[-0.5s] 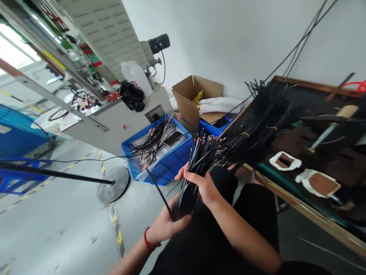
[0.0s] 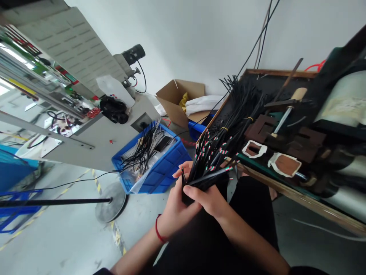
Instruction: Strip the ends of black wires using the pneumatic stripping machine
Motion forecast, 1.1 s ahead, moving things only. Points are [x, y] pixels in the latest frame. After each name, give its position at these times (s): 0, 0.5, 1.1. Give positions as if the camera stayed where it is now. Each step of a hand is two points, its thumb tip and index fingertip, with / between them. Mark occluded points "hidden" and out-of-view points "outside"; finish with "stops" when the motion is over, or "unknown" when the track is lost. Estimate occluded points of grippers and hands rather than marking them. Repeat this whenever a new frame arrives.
bundle of black wires: [201, 174] [215, 169] [225, 187]
left hand: [201, 196]/[197, 171] [214, 193]/[202, 171] [218, 215]/[220, 209]
right hand: [184, 187]/[179, 175] [205, 176]/[202, 168] [211, 213]/[204, 197]

